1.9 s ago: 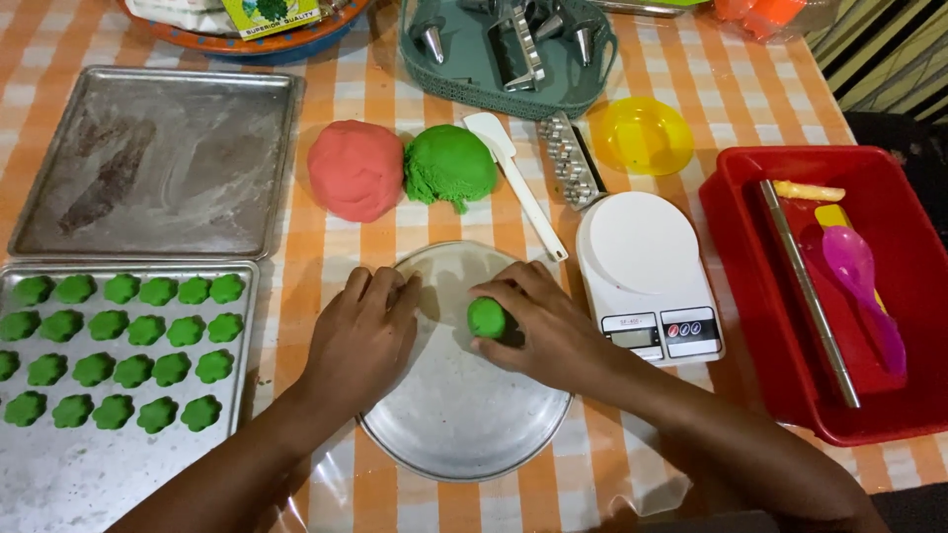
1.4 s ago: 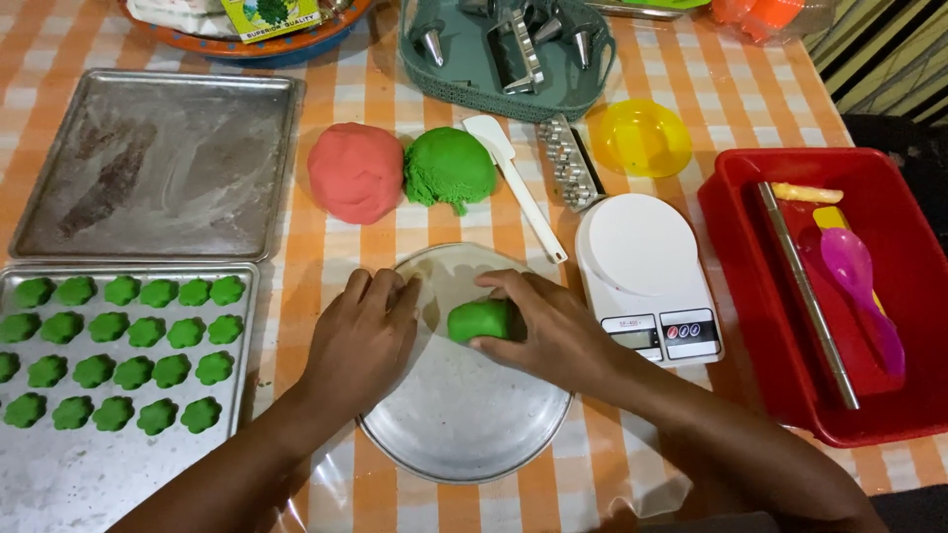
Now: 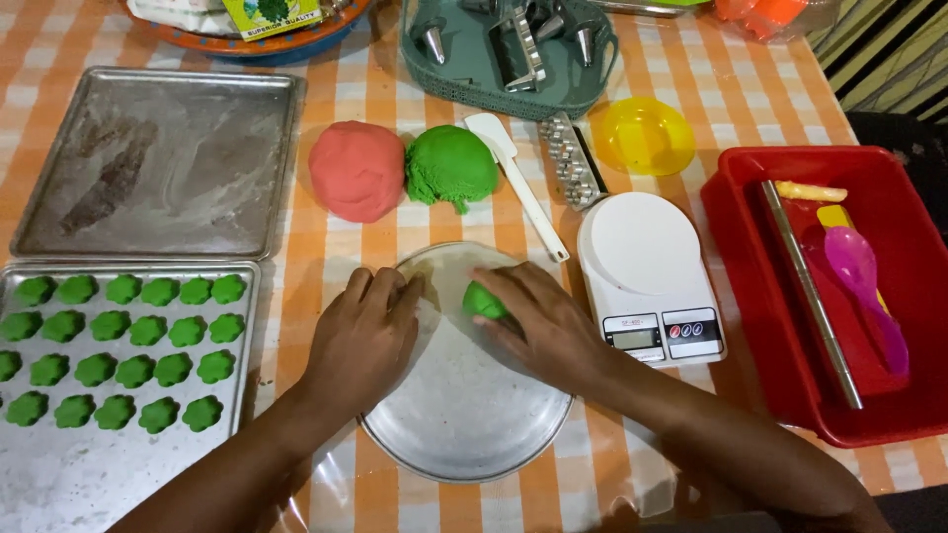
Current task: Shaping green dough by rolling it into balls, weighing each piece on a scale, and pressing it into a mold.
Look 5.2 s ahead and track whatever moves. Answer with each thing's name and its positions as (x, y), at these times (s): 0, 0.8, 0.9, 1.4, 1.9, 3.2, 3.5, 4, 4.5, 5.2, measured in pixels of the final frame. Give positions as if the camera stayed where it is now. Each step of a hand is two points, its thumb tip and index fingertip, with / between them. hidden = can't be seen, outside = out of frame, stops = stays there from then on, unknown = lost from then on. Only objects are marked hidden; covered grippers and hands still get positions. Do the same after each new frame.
small piece of green dough: (486, 302) (486, 317) (474, 317) (476, 305) (470, 312) (469, 312) (465, 306) (481, 293) (475, 304) (464, 327)
right hand: (478, 315)/(469, 273) (475, 335)/(479, 279) (464, 341)/(453, 287) (468, 347)/(470, 272) (460, 360)/(466, 291) (468, 415)/(438, 330) (463, 403)/(458, 304) (468, 328)/(467, 267) (467, 342)/(466, 278) (448, 411)/(442, 333)

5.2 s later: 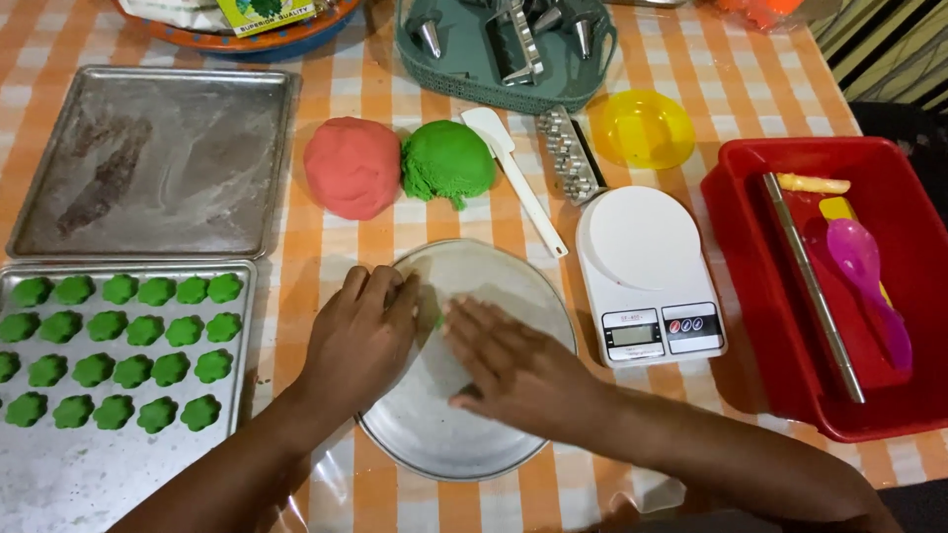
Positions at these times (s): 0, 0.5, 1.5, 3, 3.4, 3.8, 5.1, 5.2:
small piece of green dough: (462, 326) (461, 326) (460, 327) (473, 307) (482, 292) (475, 302) (475, 338) (472, 343)
right hand: (446, 410)/(439, 332) (446, 379)/(441, 313) (442, 429)/(430, 343) (455, 347)/(442, 299) (466, 307)/(468, 254) (468, 320)/(456, 268) (457, 353)/(443, 313) (448, 360)/(440, 316)

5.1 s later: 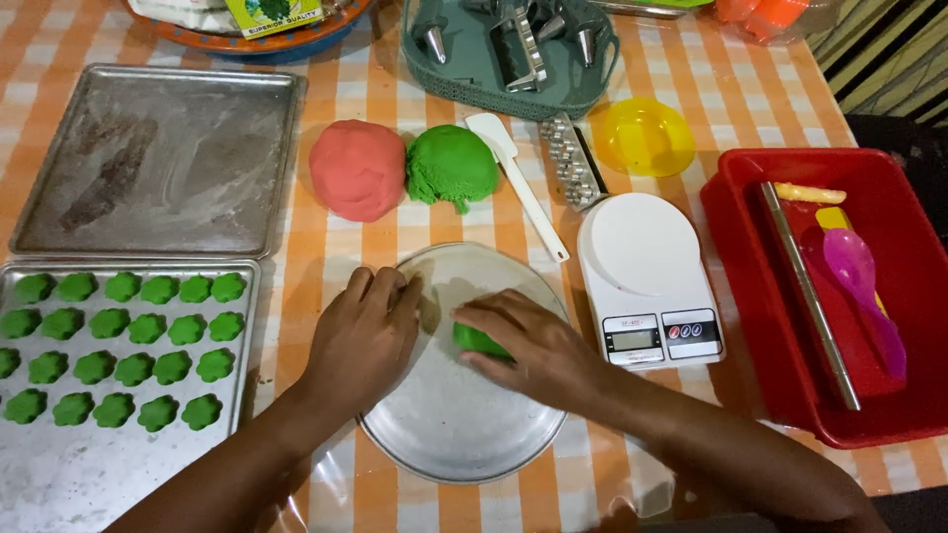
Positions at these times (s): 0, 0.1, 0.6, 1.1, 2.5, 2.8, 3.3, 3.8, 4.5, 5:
small piece of green dough: (478, 339) (476, 344) (476, 309) (482, 299) (475, 302) (455, 330) (452, 325) (453, 330) (479, 310) (478, 314)
right hand: (461, 354)/(447, 314) (451, 361)/(444, 317) (473, 359)/(468, 275) (473, 340)/(482, 260) (475, 347)/(476, 270) (449, 441)/(426, 349) (450, 433)/(430, 338) (444, 397)/(431, 333) (474, 330)/(462, 273) (473, 339)/(449, 288)

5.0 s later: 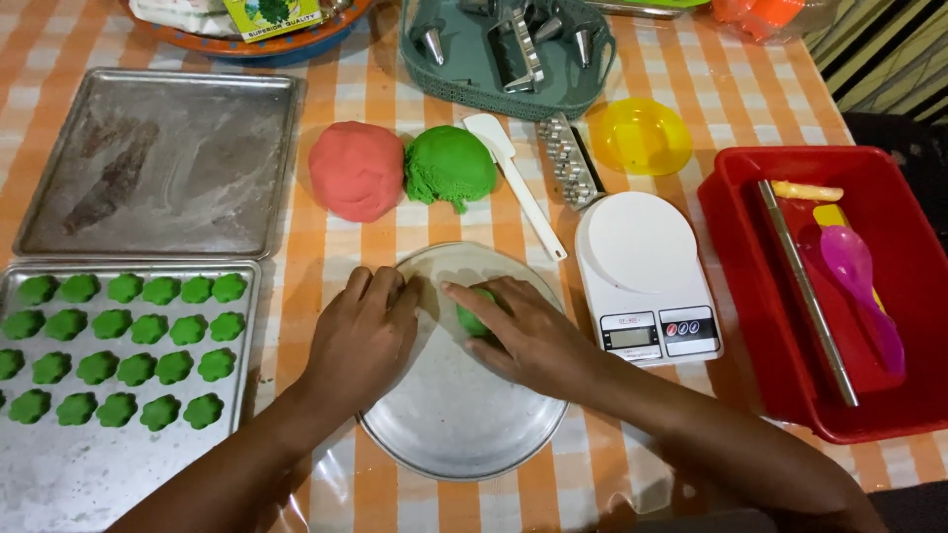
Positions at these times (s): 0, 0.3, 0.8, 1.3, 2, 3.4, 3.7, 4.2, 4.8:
small piece of green dough: (476, 312) (476, 314) (492, 302) (481, 308) (484, 299) (496, 311) (475, 309) (471, 314) (460, 325)
right hand: (470, 338)/(446, 287) (468, 333)/(451, 274) (472, 325)/(485, 257) (474, 326)/(488, 273) (468, 321)/(475, 277) (476, 323)/(474, 287) (465, 329)/(460, 279) (460, 341)/(456, 282) (450, 383)/(446, 317)

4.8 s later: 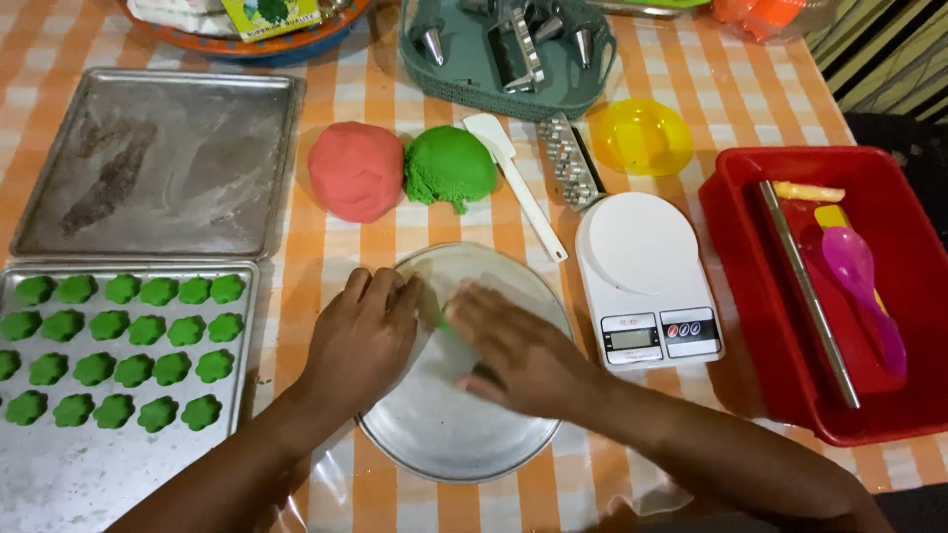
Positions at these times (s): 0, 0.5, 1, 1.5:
small piece of green dough: (459, 326) (461, 318) (476, 302) (464, 320)
right hand: (449, 384)/(446, 318) (456, 371)/(450, 302) (467, 337)/(473, 265) (440, 403)/(434, 330)

